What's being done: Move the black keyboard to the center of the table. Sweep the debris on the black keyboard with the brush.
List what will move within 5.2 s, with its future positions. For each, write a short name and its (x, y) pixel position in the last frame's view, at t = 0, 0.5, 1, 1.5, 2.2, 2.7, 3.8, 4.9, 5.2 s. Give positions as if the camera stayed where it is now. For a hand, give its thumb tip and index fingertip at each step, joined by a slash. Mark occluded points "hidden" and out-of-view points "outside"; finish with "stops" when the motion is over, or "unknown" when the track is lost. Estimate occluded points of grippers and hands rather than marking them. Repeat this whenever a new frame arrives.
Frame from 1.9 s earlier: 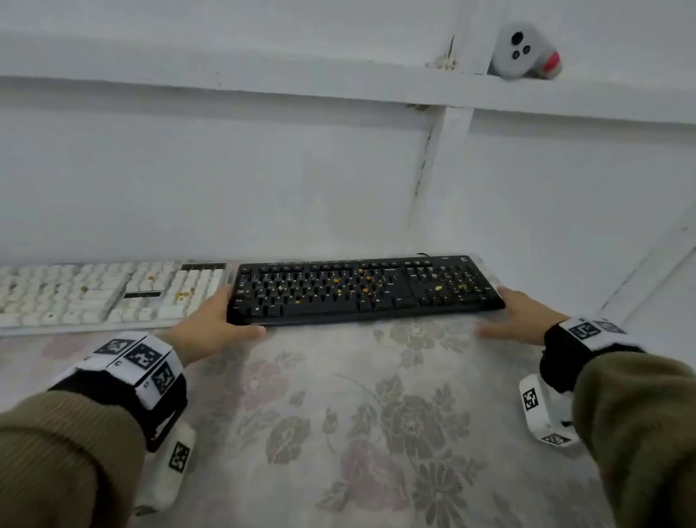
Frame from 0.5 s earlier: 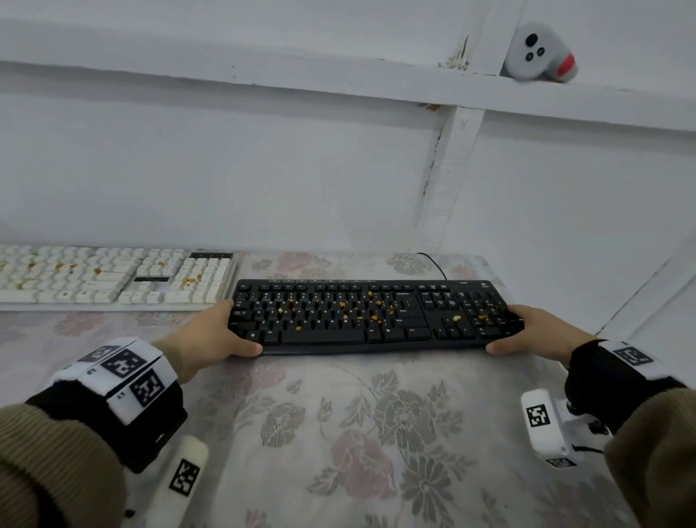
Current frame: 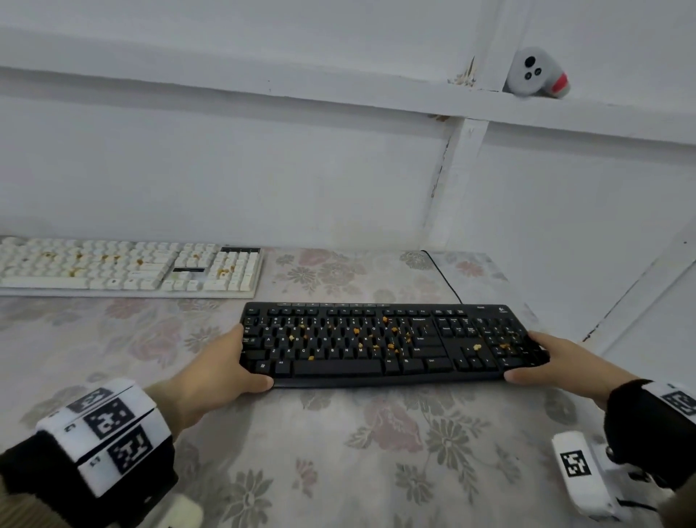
black keyboard: (389, 344) (338, 363) (260, 371) (205, 371) (196, 370) (238, 372) stops
left hand: (271, 381)/(269, 338) (180, 410)/(188, 359) (61, 419)/(77, 363) outside/(1, 366) outside outside outside outside outside
right hand: (508, 376)/(508, 348) (452, 410)/(454, 373) (351, 427)/(366, 382) (296, 417)/(314, 374) (261, 411)/(317, 351) outside/(33, 261) outside outside outside

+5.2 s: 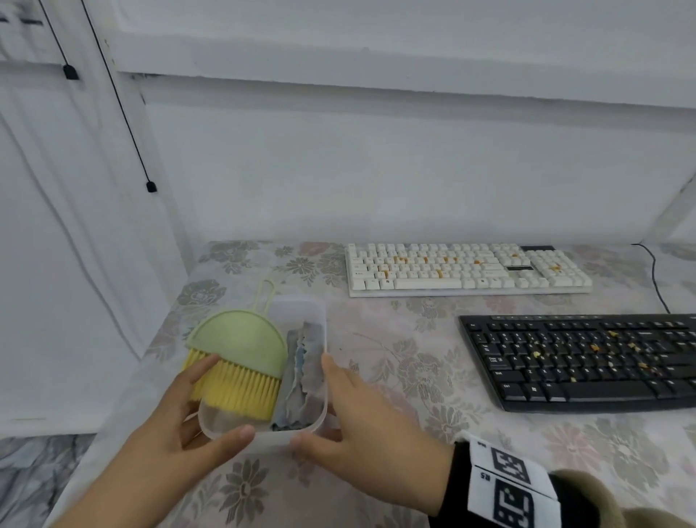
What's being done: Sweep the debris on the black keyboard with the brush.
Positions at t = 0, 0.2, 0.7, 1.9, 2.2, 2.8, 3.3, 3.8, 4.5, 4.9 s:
black keyboard: (622, 360) (622, 360) (622, 360) (622, 360) (622, 360) (590, 363) (591, 362) (594, 361) (586, 362) (583, 361)
green brush with yellow bristles: (237, 356) (229, 361) (230, 362) (347, 255) (514, 281) outside outside outside outside outside
clear plastic container: (266, 376) (260, 381) (256, 397) (508, 331) stops
left hand: (257, 451)/(228, 350) (231, 489)/(222, 354) (237, 476)/(216, 351) (280, 368)/(238, 273) (459, 351)/(427, 286) (640, 399)/(507, 327) (617, 438)/(523, 333) (621, 443)/(496, 314) (572, 436)/(493, 312) (574, 430)/(507, 318)
right hand: (286, 427)/(318, 338) (280, 440)/(307, 353) (241, 343)/(266, 317) (383, 235)/(382, 221) (528, 250)/(540, 244) outside outside outside outside outside

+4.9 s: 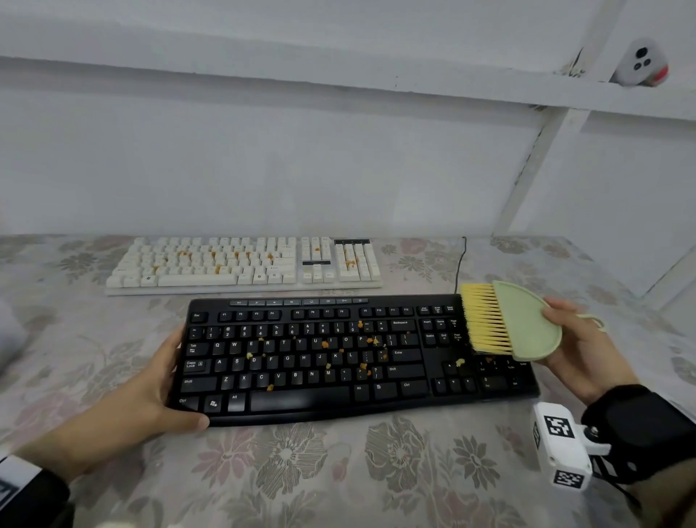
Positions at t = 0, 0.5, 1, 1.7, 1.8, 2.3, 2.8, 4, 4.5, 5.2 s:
green brush with yellow bristles: (513, 320) (579, 278) (559, 338) (557, 337) (565, 358) (555, 324) (547, 279) (551, 297) (553, 331) (542, 321)
left hand: (208, 437)/(207, 317) (199, 445)/(199, 324) (209, 436)/(206, 319) (203, 444)/(202, 321) (202, 443)/(201, 321) (200, 446)/(198, 328) stops
right hand: (541, 311)/(543, 301) (614, 266)/(611, 239) (580, 337)/(574, 305) (573, 329)/(562, 297) (574, 337)/(567, 310) (574, 320)/(562, 283) (566, 283)/(563, 238) (570, 291)/(561, 250) (571, 316)/(556, 280) (559, 305)/(543, 271)

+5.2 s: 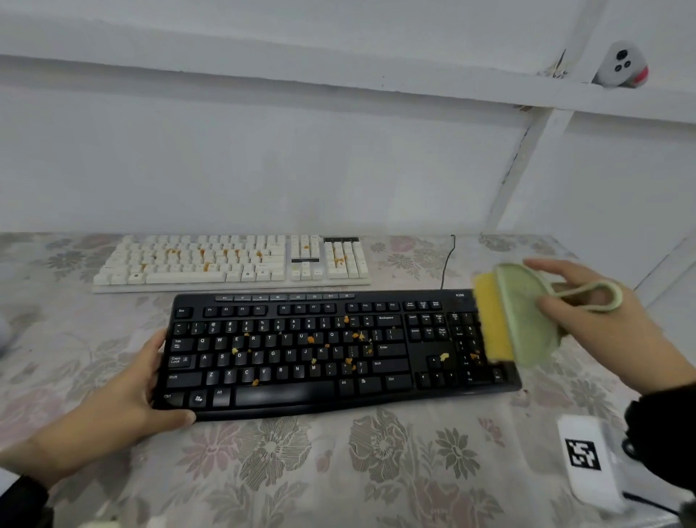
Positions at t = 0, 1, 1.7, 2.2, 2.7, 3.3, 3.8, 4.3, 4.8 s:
green brush with yellow bristles: (520, 315) (516, 358) (500, 355) (499, 338) (496, 321) (486, 311) (497, 301) (496, 341) (495, 351)
right hand: (537, 299)/(520, 265) (528, 342)/(508, 313) (515, 337)/(495, 310) (513, 323)/(497, 296) (512, 309)/(499, 278) (504, 293)/(491, 265) (520, 285)/(507, 254) (508, 314)/(489, 288) (508, 327)/(488, 302)

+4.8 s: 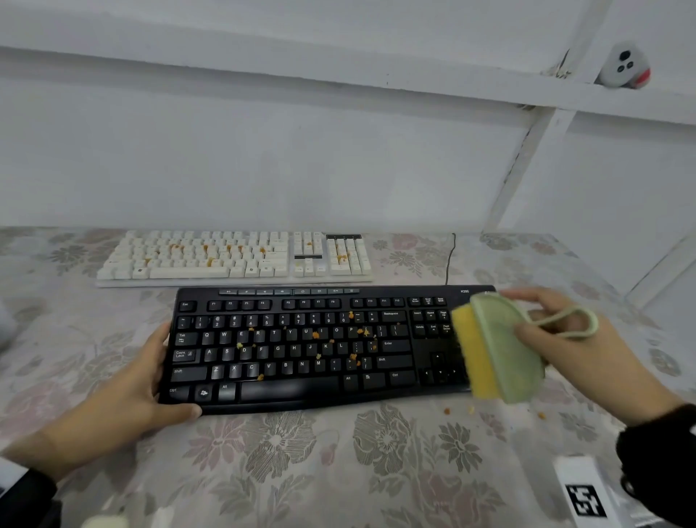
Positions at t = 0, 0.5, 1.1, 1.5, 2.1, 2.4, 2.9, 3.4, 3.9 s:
green brush with yellow bristles: (499, 346) (471, 354) (473, 354) (474, 302) (454, 304) (466, 360) (459, 368) (456, 346) (441, 292)
right hand: (512, 323)/(493, 298) (479, 336)/(461, 312) (483, 337)/(467, 311) (492, 289)/(480, 259) (468, 289)/(456, 259) (476, 332)/(456, 309) (466, 351)/(445, 327) (467, 332)/(451, 304) (455, 279)/(448, 249)

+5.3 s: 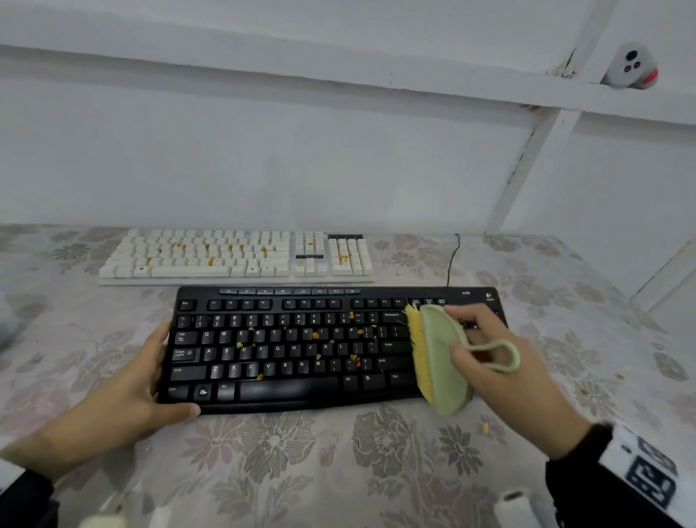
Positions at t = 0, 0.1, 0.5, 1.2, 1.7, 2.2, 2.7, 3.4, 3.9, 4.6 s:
green brush with yellow bristles: (440, 357) (442, 375) (442, 287) (427, 297) (433, 322) (423, 387) (401, 353) (404, 370) (400, 345) (392, 354)
right hand: (448, 344)/(436, 321) (452, 360)/(437, 342) (463, 272)/(454, 245) (442, 285)/(436, 257) (449, 300)/(440, 274) (427, 354)/(409, 337) (415, 333)/(404, 312) (415, 345)/(398, 327) (413, 327)/(402, 304) (405, 333)/(393, 313)

